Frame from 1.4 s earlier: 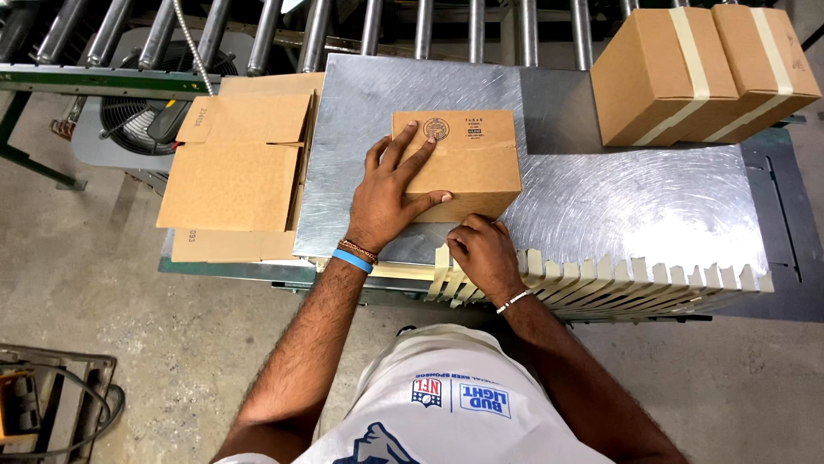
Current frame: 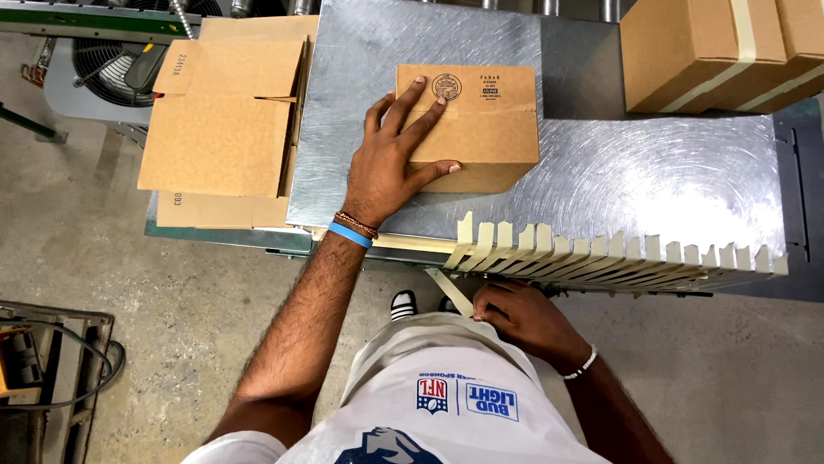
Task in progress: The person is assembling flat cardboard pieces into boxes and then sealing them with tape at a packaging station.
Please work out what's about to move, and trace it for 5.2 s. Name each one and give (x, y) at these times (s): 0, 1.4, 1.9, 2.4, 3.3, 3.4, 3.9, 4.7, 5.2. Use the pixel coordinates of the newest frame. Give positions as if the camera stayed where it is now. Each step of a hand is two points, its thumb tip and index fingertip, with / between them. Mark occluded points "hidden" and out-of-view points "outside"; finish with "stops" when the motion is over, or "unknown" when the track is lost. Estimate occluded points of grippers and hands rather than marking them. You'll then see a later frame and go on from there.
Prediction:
strip of cream masking tape: (452, 293) (475, 170) (478, 134) (456, 123) (455, 100) (458, 103) (462, 110) (467, 108) (487, 97)
left hand: (456, 166)/(443, 102) (492, 141)/(459, 102) (472, 189)/(464, 146) (427, 154)/(429, 156) (380, 103)/(377, 101) (388, 103)/(383, 102) (393, 106)/(388, 107) (381, 105)/(384, 111) (439, 129)/(430, 87)
right hand: (476, 314)/(481, 318) (486, 81)/(507, 71) (515, 56)/(530, 53) (491, 90)/(547, 38) (543, 79)/(581, 36) (551, 85)/(585, 38) (553, 95)/(580, 54) (553, 91)/(582, 49) (574, 77)/(649, 58)

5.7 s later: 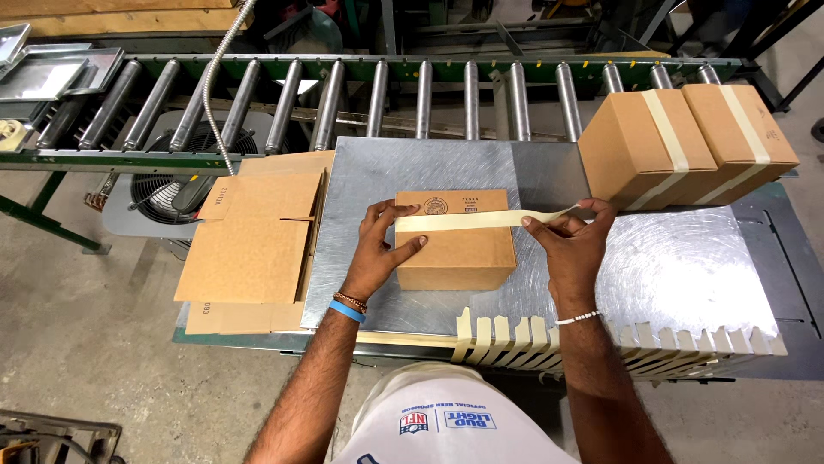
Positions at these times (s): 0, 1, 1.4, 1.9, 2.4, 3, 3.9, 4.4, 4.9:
strip of cream masking tape: (463, 220) (463, 227) (462, 225) (461, 227) (459, 204) (462, 225) (455, 230) (443, 229) (458, 229)
left hand: (423, 240)/(414, 209) (424, 240)/(415, 208) (424, 242)/(416, 209) (424, 243)/(414, 210) (424, 243)/(414, 210) (424, 244)/(414, 211) (421, 246)/(405, 199) (522, 270)/(492, 217) (434, 245)/(408, 206)
right hand: (528, 216)/(582, 202) (541, 219)/(548, 214) (537, 222)/(545, 215) (539, 217)/(545, 223) (519, 175)/(532, 191) (544, 216)/(548, 224) (508, 238)/(509, 242) stops

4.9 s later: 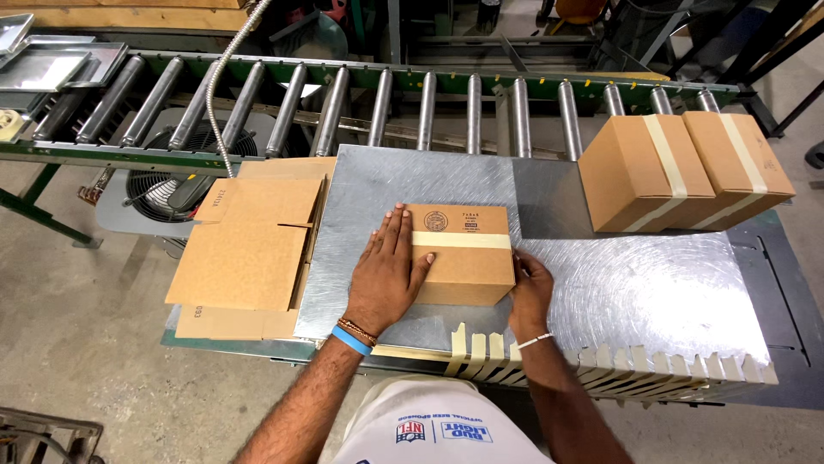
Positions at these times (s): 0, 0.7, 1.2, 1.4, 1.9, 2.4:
small cardboard box with printed round seal: (457, 253) (458, 249) (428, 237) (434, 237) (525, 262) (687, 280)
strip of cream masking tape: (457, 240) (458, 236) (426, 221) (426, 223) (516, 254) (680, 267)
left hand: (433, 256)/(409, 215) (429, 253)/(407, 212) (383, 245)/(370, 206) (382, 251)/(373, 214) (465, 255)/(454, 199) (623, 244)/(611, 191)
right hand: (509, 251)/(509, 251) (493, 261)/(512, 248) (498, 233)/(482, 236) (495, 235)/(491, 235) (596, 290)/(645, 248) (666, 385)/(793, 275)

